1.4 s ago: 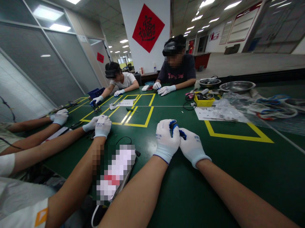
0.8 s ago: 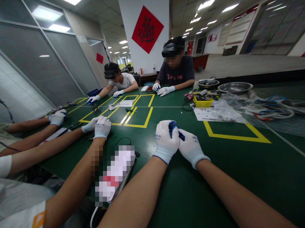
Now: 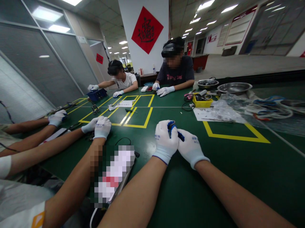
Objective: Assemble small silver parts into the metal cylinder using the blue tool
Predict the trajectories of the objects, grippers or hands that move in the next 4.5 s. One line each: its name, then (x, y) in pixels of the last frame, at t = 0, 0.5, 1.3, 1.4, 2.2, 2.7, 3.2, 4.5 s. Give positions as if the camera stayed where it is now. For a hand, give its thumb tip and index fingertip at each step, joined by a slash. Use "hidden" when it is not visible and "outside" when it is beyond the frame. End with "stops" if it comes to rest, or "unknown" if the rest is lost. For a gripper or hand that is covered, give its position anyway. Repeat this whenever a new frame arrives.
metal cylinder: (172, 126) (177, 127) stops
left hand: (172, 128)/(173, 124) (176, 130)/(177, 124) stops
right hand: (174, 134)/(170, 133) (177, 133)/(177, 138) (177, 133)/(174, 132) (177, 133)/(174, 133) (177, 134)/(175, 135) stops

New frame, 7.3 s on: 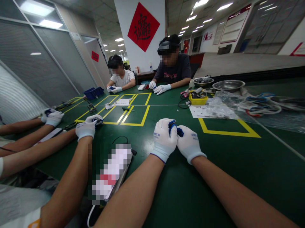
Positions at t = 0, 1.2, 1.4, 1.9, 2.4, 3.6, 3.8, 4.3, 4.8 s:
metal cylinder: hidden (171, 125) (171, 125) hidden hidden (171, 122) (171, 122) (177, 121) (172, 123)
left hand: (172, 127)/(174, 122) (170, 125)/(172, 121) (171, 126)/(173, 122) (172, 127)/(174, 123) (172, 127)/(174, 122) (175, 127)/(159, 110) (175, 126)/(162, 110) (147, 118)/(158, 119) (144, 119)/(158, 119)
right hand: (174, 130)/(172, 133) (172, 131)/(168, 131) (173, 131)/(169, 131) (175, 130)/(173, 133) (174, 130)/(173, 133) (173, 130)/(170, 130) (174, 130)/(170, 129) (176, 127)/(175, 125) (173, 128)/(171, 128)

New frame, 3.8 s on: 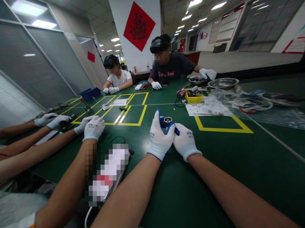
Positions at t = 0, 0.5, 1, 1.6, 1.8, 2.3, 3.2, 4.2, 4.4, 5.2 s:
metal cylinder: (168, 121) (173, 119) (168, 122) (164, 124) (163, 124) (165, 123) (145, 104) hidden hidden (143, 115)
left hand: (172, 125)/(158, 110) (144, 118)/(155, 118) (141, 119)/(155, 119) (149, 115)/(158, 119) (169, 122)/(166, 120) (170, 124)/(167, 119) (149, 106)/(146, 103) unknown
right hand: (171, 129)/(167, 128) (173, 125)/(172, 124) (169, 127)/(168, 127) (166, 129)/(164, 129) (167, 131)/(165, 132) (169, 128)/(167, 132) (170, 124)/(166, 127) (169, 127)/(165, 134) (169, 126)/(167, 134) (166, 129)/(168, 119)

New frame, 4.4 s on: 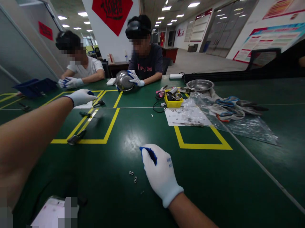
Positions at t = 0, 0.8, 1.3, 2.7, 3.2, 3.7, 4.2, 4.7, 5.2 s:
metal cylinder: hidden (110, 130) (151, 142) (149, 154) (147, 156) (147, 152) stops
left hand: (100, 100)/(94, 102) (111, 139)/(110, 133) (139, 141)/(139, 134) (143, 162)/(143, 154) (140, 156)/(141, 154) (135, 158)/(130, 149) (130, 150)/(128, 144) (147, 165)/(152, 155) (148, 162)/(151, 157)
right hand: (144, 149)/(141, 159) (140, 152)/(143, 135) (147, 146)/(149, 138) (142, 159)/(141, 150) (139, 159)/(138, 150) (141, 156)/(140, 147) (140, 156)/(140, 147) (145, 156)/(140, 145) (145, 153)/(141, 145)

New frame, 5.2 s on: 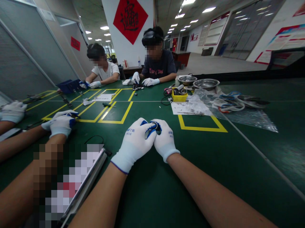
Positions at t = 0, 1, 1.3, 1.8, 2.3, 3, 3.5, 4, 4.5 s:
metal cylinder: (156, 127) (154, 127) (159, 127) (157, 127) (157, 127) (159, 126) stops
left hand: (154, 131)/(157, 131) (149, 126)/(149, 126) (148, 126)/(147, 123) (150, 128)/(148, 121) (150, 127)/(146, 120) (150, 127)/(151, 120) (151, 130)/(154, 120) (152, 127)/(154, 121) (151, 128)/(152, 124)
right hand: (153, 129)/(150, 123) (149, 128)/(149, 126) (151, 126)/(153, 128) (149, 126)/(151, 128) (149, 126)/(150, 129) (151, 124)/(152, 127) (153, 123)/(153, 125) stops

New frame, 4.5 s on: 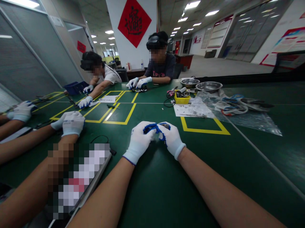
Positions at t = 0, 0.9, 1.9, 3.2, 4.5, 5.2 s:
metal cylinder: (164, 127) (161, 128) (158, 132) (157, 133) (159, 132) (160, 130)
left hand: (154, 129)/(155, 125) (153, 127)/(154, 124) (157, 134)/(154, 136) (155, 134)/(153, 136) (145, 127)/(147, 125) (145, 143)/(146, 141)
right hand: (156, 124)/(157, 127) (153, 129)/(154, 127) (151, 136)/(151, 133) (151, 137)/(152, 135) (151, 132)/(153, 132) (152, 130)/(154, 129)

